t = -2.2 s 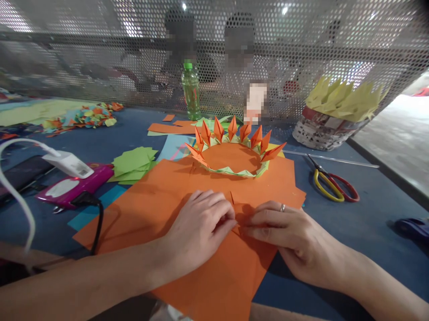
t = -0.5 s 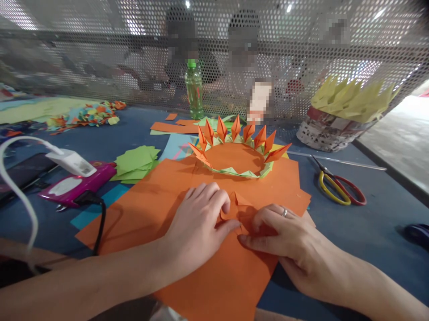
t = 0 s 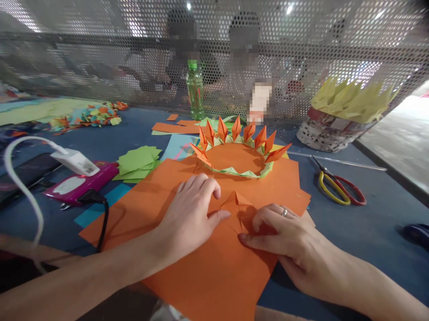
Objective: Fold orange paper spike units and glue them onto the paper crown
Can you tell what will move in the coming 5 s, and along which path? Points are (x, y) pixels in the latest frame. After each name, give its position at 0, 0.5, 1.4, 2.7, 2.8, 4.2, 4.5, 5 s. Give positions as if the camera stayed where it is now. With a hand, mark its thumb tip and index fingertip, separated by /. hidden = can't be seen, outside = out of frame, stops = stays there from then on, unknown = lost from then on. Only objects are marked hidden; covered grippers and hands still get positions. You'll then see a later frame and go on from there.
small folded orange paper piece: (239, 214) (237, 213) (239, 214) (231, 224) (231, 223) (240, 221) (248, 221) (248, 222)
left hand: (224, 210)/(216, 201) (239, 227)/(224, 209) (212, 203)/(245, 193) (221, 216)/(222, 221) (222, 215)/(221, 221) (226, 218)/(235, 210) (242, 260)/(241, 244) (245, 258)/(243, 238)
right hand: (273, 241)/(238, 245) (274, 242)/(240, 246) (273, 240)/(246, 250) (272, 230)/(257, 229) (265, 231)/(257, 223) (265, 234)/(253, 237) (265, 235)/(251, 235) (267, 237)/(250, 235)

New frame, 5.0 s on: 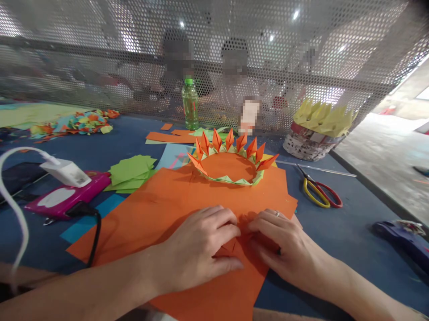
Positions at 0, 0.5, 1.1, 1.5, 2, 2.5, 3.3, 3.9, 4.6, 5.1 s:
small folded orange paper piece: (244, 227) (245, 228) (243, 230) (244, 230) (243, 227) (243, 228) (242, 227) (239, 226) (234, 225) (234, 227)
left hand: (242, 263)/(239, 243) (233, 236)/(239, 245) (233, 241)/(241, 250) (233, 240)/(237, 253) (234, 233)/(237, 242) (230, 231)/(233, 241) (234, 234)/(231, 239) (228, 231)/(234, 226) (212, 227)/(226, 212) (235, 234)/(231, 207)
right hand: (262, 240)/(246, 239) (253, 241)/(251, 246) (254, 243)/(254, 252) (254, 245)/(252, 252) (253, 242)/(251, 249) (249, 239)/(254, 247) (250, 236)/(257, 246) (251, 240)/(253, 235) stops

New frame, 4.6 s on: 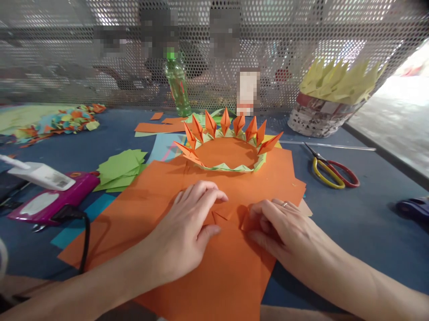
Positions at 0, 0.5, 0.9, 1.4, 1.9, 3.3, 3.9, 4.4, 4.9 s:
small folded orange paper piece: (235, 217) (234, 219) (235, 216) (241, 215) (238, 216) (241, 210) (241, 212) (241, 219) (240, 218)
left hand: (210, 220)/(224, 204) (235, 226)/(229, 199) (222, 219)/(230, 201) (233, 245)/(250, 240) (229, 242)/(247, 242) (225, 240)/(242, 237) (225, 245)/(239, 239) (222, 256)/(242, 249) (219, 256)/(242, 250)
right hand: (254, 229)/(258, 229) (254, 228)/(257, 227) (260, 231)/(259, 229) (250, 216)/(243, 199) (250, 212)/(243, 192) (264, 219)/(247, 220) (260, 218)/(250, 225) (253, 228)/(256, 233) (252, 223)/(258, 230)

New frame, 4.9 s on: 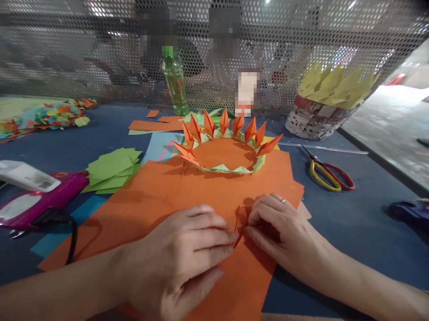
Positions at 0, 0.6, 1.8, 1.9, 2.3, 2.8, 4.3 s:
small folded orange paper piece: (240, 222) (241, 219) (242, 220) (242, 220) (243, 220) (241, 221) (240, 238)
left hand: (219, 262)/(242, 256) (221, 264)/(246, 253) (234, 266)/(251, 249) (232, 268)/(251, 250) (232, 266)/(254, 251) (236, 274)/(257, 251) (229, 251)/(234, 246)
right hand: (252, 226)/(258, 234) (252, 226)/(257, 233) (253, 221)/(257, 213) (254, 220)/(256, 211) (262, 211)/(259, 212) (243, 226)/(253, 209) (263, 225)/(252, 223)

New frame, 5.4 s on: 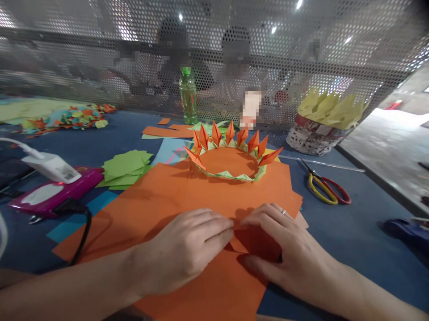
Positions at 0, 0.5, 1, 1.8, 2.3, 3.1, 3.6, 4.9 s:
small folded orange paper piece: (242, 239) (241, 236) (244, 237) (241, 233) (242, 231) (241, 229) (238, 230) (235, 227)
left hand: (219, 240)/(237, 234) (231, 244)/(237, 245) (235, 243)/(237, 254) (232, 234)/(232, 244) (234, 233)/(232, 243) (234, 234)/(234, 243) (229, 234)/(231, 226) (220, 232)/(239, 218)
right hand: (247, 254)/(241, 232) (251, 246)/(250, 251) (251, 248)/(261, 259) (252, 241)/(257, 249) (257, 234)/(257, 237) (246, 240)/(256, 240) (247, 240)/(256, 238) (249, 233)/(238, 217)

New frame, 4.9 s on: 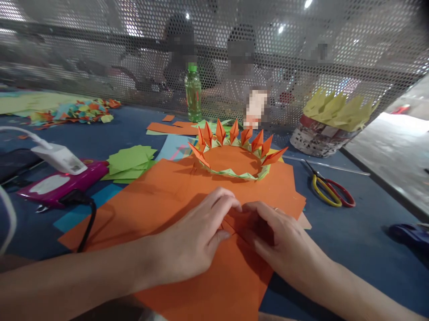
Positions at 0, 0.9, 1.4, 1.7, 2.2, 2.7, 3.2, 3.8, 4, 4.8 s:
left hand: (222, 229)/(242, 216) (238, 247)/(227, 232) (231, 237)/(234, 248) (234, 249)/(234, 253) (237, 247)/(245, 245) (233, 244)/(243, 247) (230, 246)/(245, 242) (235, 253)/(237, 254) (233, 254)/(235, 259) (239, 265)/(238, 254)
right hand: (251, 231)/(240, 215) (260, 233)/(245, 237) (251, 239)/(251, 241) (252, 235)/(254, 244) (253, 230)/(257, 238) (251, 229)/(257, 238) (252, 232)/(259, 240) (258, 230)/(255, 225) (261, 227)/(254, 225) (248, 225)/(253, 215)

